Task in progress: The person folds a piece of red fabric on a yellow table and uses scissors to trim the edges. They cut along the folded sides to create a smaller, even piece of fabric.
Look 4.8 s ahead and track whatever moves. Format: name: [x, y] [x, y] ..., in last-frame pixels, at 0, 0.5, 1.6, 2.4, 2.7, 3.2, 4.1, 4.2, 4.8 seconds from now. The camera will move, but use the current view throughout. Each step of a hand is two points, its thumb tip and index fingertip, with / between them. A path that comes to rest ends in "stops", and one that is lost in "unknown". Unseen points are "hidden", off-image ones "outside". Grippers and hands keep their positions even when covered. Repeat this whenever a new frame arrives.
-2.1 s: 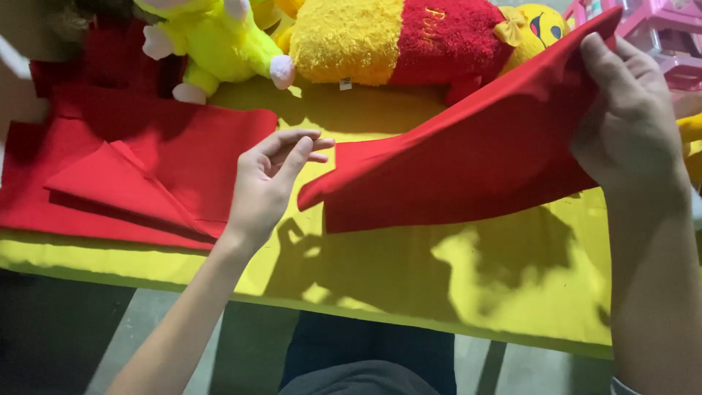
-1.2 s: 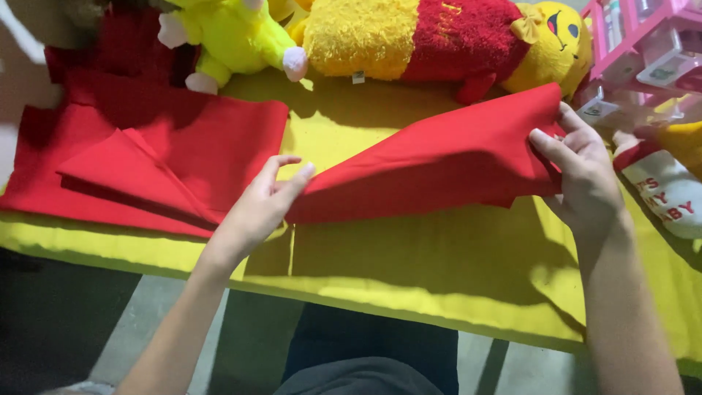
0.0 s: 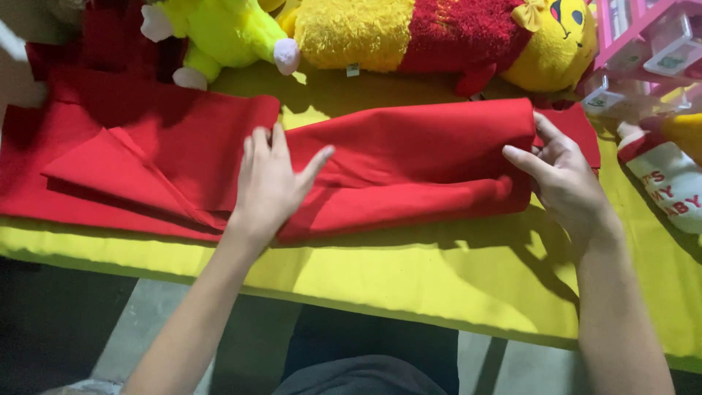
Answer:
folded rectangular red fabric piece: [406, 170] [408, 166] [405, 228] [397, 181] [400, 191] [401, 197] stops
left hand: [328, 151]/[273, 122] [295, 146]/[284, 147] [330, 171]/[320, 170] [290, 216]/[309, 210] [293, 232]/[304, 223] [368, 158]/[369, 133] [351, 148]/[353, 133] [353, 147]/[356, 125] [355, 133]/[353, 131]
right hand: [507, 147]/[507, 106] [524, 156]/[532, 160] [496, 177]/[490, 172] [506, 235]/[489, 234] [502, 259]/[497, 249] [459, 159]/[463, 133] [462, 153]/[463, 148] [466, 151]/[464, 144] [468, 154]/[464, 124]

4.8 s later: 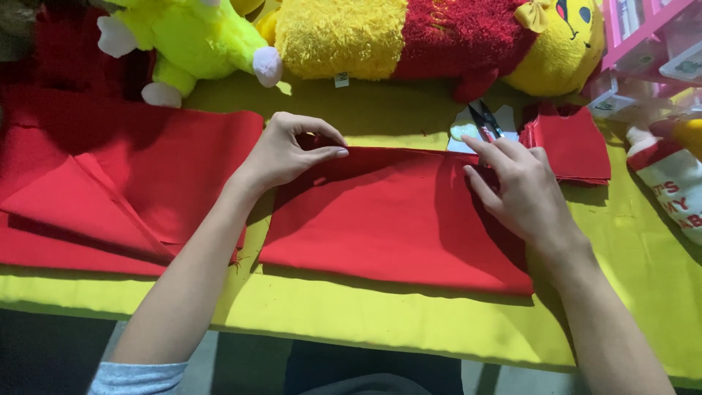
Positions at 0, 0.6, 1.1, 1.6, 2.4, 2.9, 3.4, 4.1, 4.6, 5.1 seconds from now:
folded rectangular red fabric piece: [397, 217] [397, 219] [401, 213] [405, 205] stops
left hand: [347, 152]/[344, 149] [331, 153]/[331, 149] [333, 150]/[333, 136] [330, 136]/[331, 118] [368, 182]/[373, 140] [381, 241]/[398, 174] [373, 276]/[388, 186] [373, 251]/[376, 183] [499, 174]/[507, 129] [518, 171]/[519, 153]
right hand: [470, 169]/[465, 136] [468, 161]/[472, 161] [476, 156]/[475, 154] [494, 151]/[497, 152] [440, 183]/[441, 150] [394, 259]/[388, 193] [422, 270]/[409, 203] [521, 217]/[540, 195] [518, 184]/[529, 188] [525, 177]/[528, 178]

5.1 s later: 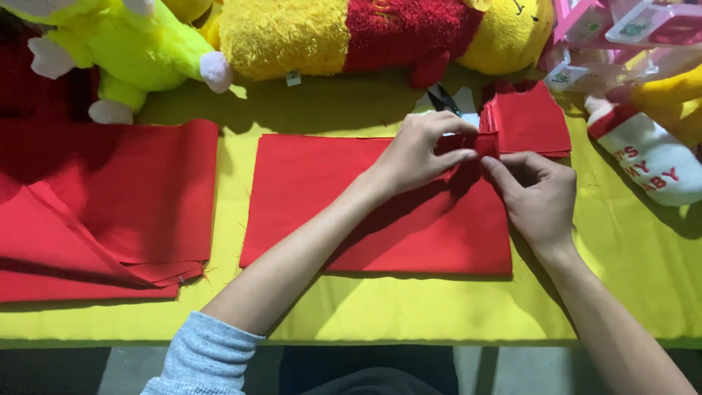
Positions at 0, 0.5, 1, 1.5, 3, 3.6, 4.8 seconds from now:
folded rectangular red fabric piece: [376, 204] [378, 204] [381, 202] [391, 197] [343, 217] [341, 217] [320, 179]
small black thread snips: [446, 103] [446, 103] [446, 103] [446, 103] hidden [441, 109] [429, 175]
left hand: [478, 154]/[477, 135] [486, 133]/[491, 133] [392, 144]/[348, 150] [374, 147]/[354, 141] [273, 235]/[271, 239] [390, 127]/[378, 100] [249, 29]/[258, 51]
right hand: [485, 159]/[488, 159] [496, 151]/[493, 164] [499, 156]/[498, 168] [521, 161]/[518, 163] [412, 83]/[432, 35] [454, 132]/[453, 102] [411, 203]/[438, 209]

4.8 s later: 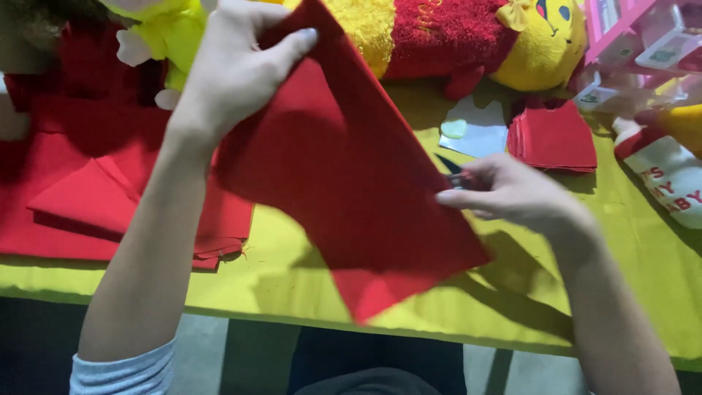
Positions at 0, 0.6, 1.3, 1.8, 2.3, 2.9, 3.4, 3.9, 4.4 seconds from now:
folded rectangular red fabric piece: [351, 176] [367, 235] [366, 243] [364, 233] [342, 206] [340, 207] stops
small black thread snips: [458, 176] [493, 161] [503, 160] [514, 157] [501, 155] [512, 171] [501, 184] [486, 180] [483, 175]
left hand: [317, 32]/[321, 51] [261, 169]/[258, 161] [461, 173]/[453, 178] [384, 161]/[352, 163] [469, 173]/[464, 166] [458, 163]/[455, 167] [449, 170]/[445, 175] [451, 178]/[448, 174] [451, 175]/[452, 171]
right hand: [438, 201]/[464, 208] [470, 180]/[476, 185] [480, 172]/[484, 180] [488, 174]/[496, 184] [479, 169]/[486, 175] [509, 189]/[500, 163] [500, 174]/[503, 204] [482, 187]/[471, 179] [478, 189]/[473, 149]

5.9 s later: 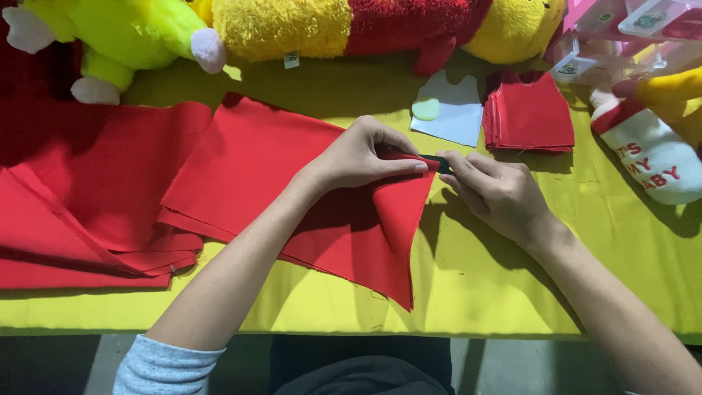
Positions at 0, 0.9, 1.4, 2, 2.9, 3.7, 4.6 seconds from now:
folded rectangular red fabric piece: [305, 197] [311, 198] [309, 200] [312, 202] [308, 200] [309, 201] [322, 201]
small black thread snips: [444, 166] [453, 161] [451, 162] [446, 155] [436, 161] [435, 159] [475, 159]
left hand: [424, 173]/[427, 166] [408, 163]/[406, 159] [419, 166]/[425, 159] [424, 170]/[428, 162] [418, 173]/[417, 168] [406, 160]/[414, 155] [408, 154]/[384, 146]
right hand: [452, 174]/[441, 154] [458, 167]/[449, 147] [453, 176]/[446, 144] [457, 171]/[446, 139] [449, 173]/[437, 149] [459, 173]/[442, 152] [457, 162]/[450, 165]

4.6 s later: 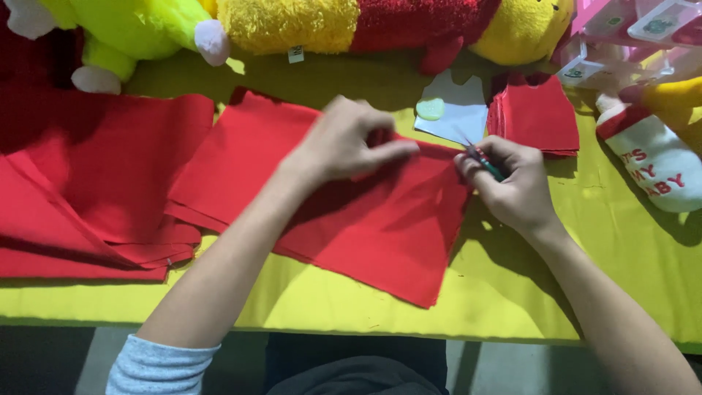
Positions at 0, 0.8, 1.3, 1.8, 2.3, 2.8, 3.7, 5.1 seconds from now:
folded rectangular red fabric piece: [324, 197] [371, 165] [371, 161] [364, 157] [356, 162] [345, 95] [288, 135] [314, 186]
small black thread snips: [480, 159] [468, 214] [489, 188] [479, 184] [447, 101] [465, 36] [418, 110] [459, 160]
left hand: [413, 153]/[388, 144] [456, 109]/[447, 72] [341, 183]/[316, 267] [305, 140]/[261, 119] [301, 138]/[266, 74] [300, 67]/outside [217, 145]/[212, 116] [406, 155]/[404, 151]
right hand: [462, 162]/[455, 164] [448, 234]/[468, 231] [476, 217]/[471, 185] [477, 189]/[462, 186] [403, 117]/[416, 133] [420, 32]/[449, 48] [373, 136]/[404, 121] [459, 158]/[462, 174]

